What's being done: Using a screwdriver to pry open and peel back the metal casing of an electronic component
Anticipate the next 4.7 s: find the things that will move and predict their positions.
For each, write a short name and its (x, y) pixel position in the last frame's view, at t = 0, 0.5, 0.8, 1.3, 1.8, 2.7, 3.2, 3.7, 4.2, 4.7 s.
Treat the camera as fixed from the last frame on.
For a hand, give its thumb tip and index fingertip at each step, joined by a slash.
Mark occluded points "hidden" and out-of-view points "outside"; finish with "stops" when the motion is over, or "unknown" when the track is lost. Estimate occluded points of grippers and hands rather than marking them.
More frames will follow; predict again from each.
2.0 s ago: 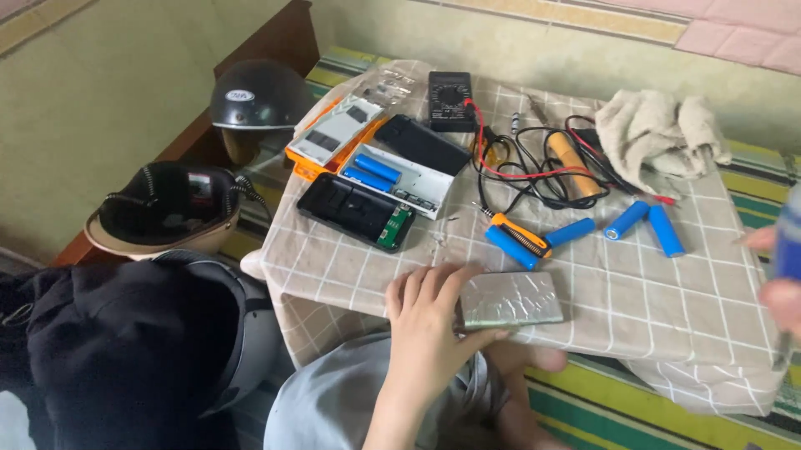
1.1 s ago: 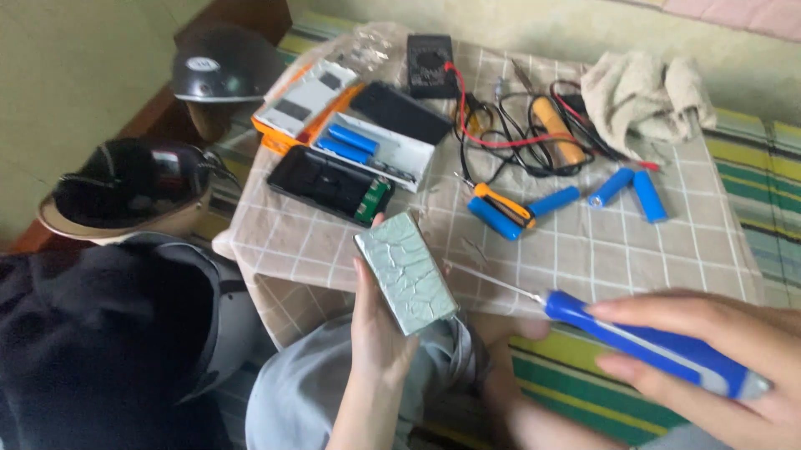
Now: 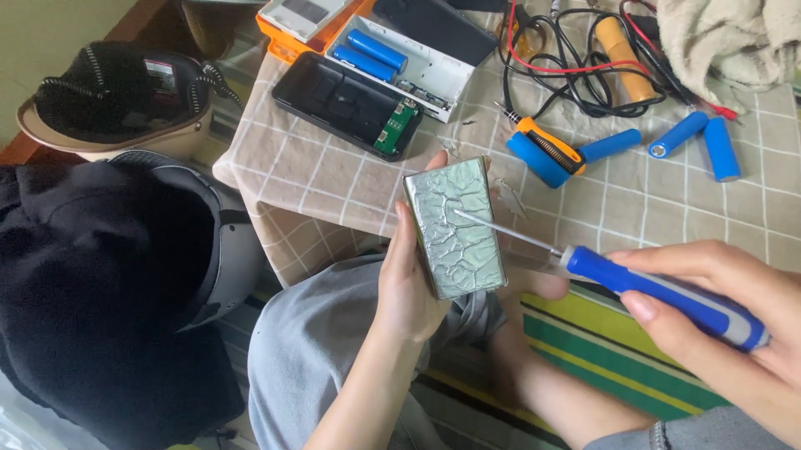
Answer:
silver foil pouch battery: (456, 228) (461, 239) (455, 238) (446, 235) (444, 238) (458, 244) (449, 240) (447, 245) (459, 260) (460, 266)
blue-handled screwdriver: (626, 283) (634, 286) (637, 283) (641, 286) (646, 291) (618, 300) (637, 295) (649, 297) (647, 296) (646, 304)
left hand: (402, 206)/(440, 157) (416, 218)/(446, 171) (410, 217)/(439, 171) (394, 216)/(424, 169) (391, 215)/(425, 167) (411, 219)/(447, 171) (395, 217)/(430, 167) (393, 214)/(441, 171) (494, 260)/(467, 197) (500, 274)/(483, 223)
right hand: (632, 313)/(608, 268) (643, 306)/(623, 274) (642, 301)/(623, 275) (641, 296)/(624, 272) (647, 301)/(633, 272) (624, 326)/(606, 293) (639, 311)/(629, 281) (653, 309)/(639, 279) (648, 304)/(633, 293) (651, 310)/(631, 300)

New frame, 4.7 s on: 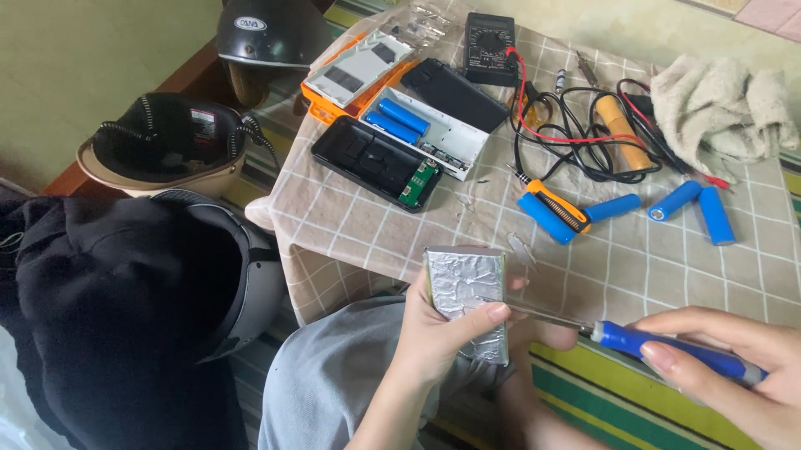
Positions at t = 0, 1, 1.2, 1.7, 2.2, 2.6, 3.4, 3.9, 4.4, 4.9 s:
blue-handled screwdriver: (643, 345) (659, 339) (662, 338) (658, 339) (653, 335) (651, 335) (650, 328) (648, 332) (641, 333) (639, 333)
left hand: (506, 312)/(489, 264) (502, 303)/(494, 253) (499, 301)/(490, 252) (499, 303)/(486, 248) (499, 299)/(486, 248) (499, 300)/(486, 258) (504, 304)/(487, 239) (496, 297)/(494, 240) (499, 296)/(504, 251) (497, 295)/(505, 252)
right hand: (648, 351)/(629, 341) (656, 352)/(639, 323) (660, 349)/(642, 324) (657, 352)/(636, 323) (656, 348)/(636, 322) (653, 349)/(634, 322) (645, 343)/(638, 321) (639, 345)/(635, 325) (634, 344)/(627, 326) (632, 343)/(623, 328)

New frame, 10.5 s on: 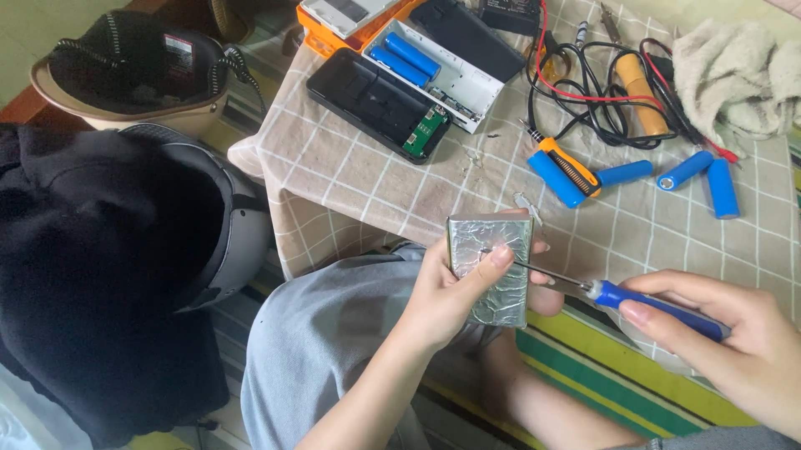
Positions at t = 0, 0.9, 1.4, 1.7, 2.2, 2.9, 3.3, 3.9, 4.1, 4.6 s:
right hand: (629, 314)/(612, 299) (630, 319)/(611, 298) (628, 320)/(610, 299) (628, 317)/(610, 304) (628, 317)/(611, 302) (628, 317)/(609, 302) (627, 316)/(610, 301) (630, 318)/(615, 301) (623, 330)/(607, 308) (630, 317)/(612, 304)

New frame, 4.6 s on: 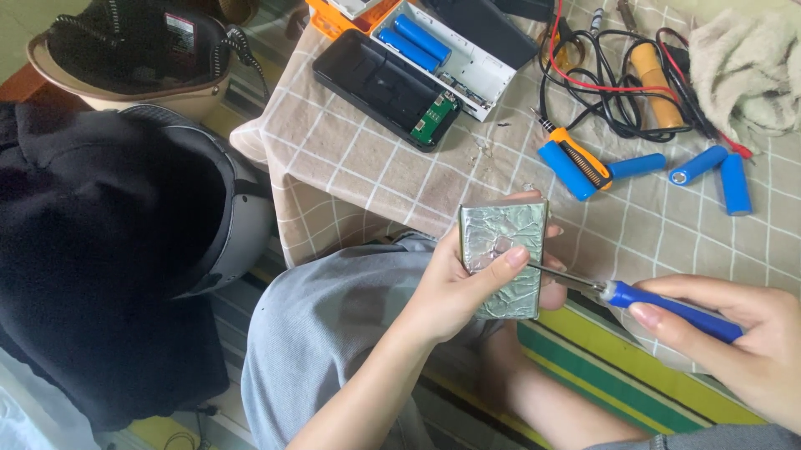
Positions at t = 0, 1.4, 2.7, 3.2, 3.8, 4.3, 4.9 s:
left hand: (522, 256)/(534, 200) (531, 260)/(532, 196) (533, 268)/(534, 194) (527, 261)/(532, 194) (531, 261)/(535, 195) (529, 260)/(538, 205) (530, 259)/(542, 238)

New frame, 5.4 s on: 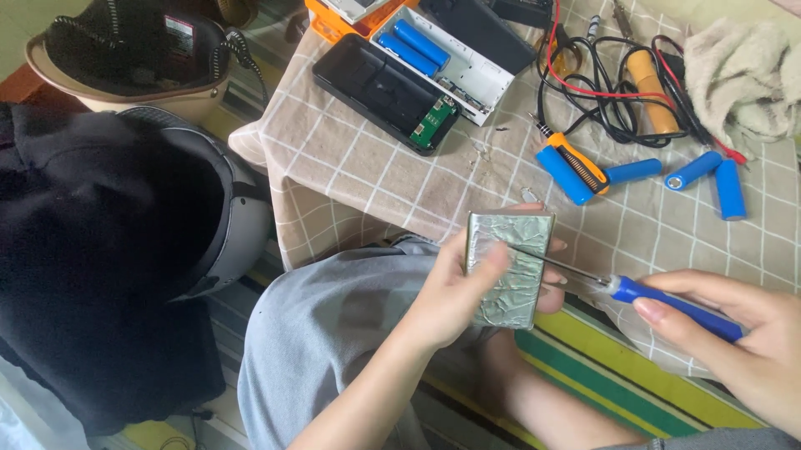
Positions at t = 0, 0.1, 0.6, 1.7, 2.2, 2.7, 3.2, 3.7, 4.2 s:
silver foil pouch battery: (507, 269) (513, 275) (508, 274) (496, 268) stops
blue-handled screwdriver: (651, 299) (640, 301) (640, 301) (614, 323) (655, 277) (633, 283) (643, 278) (641, 277) (632, 281)
left hand: (505, 252)/(537, 210) (454, 220)/(540, 201) (439, 218)/(529, 187) (462, 211)/(524, 187) (461, 216)/(524, 193) (467, 217)/(526, 193) (452, 207)/(508, 181) (466, 218)/(520, 190) (460, 212)/(517, 188)
right hand: (643, 309)/(627, 298) (633, 313)/(616, 287) (634, 314)/(619, 292) (627, 349)/(595, 308) (667, 307)/(656, 264) (646, 312)/(631, 273) (653, 304)/(642, 270) (649, 304)/(636, 271) (643, 310)/(627, 273)

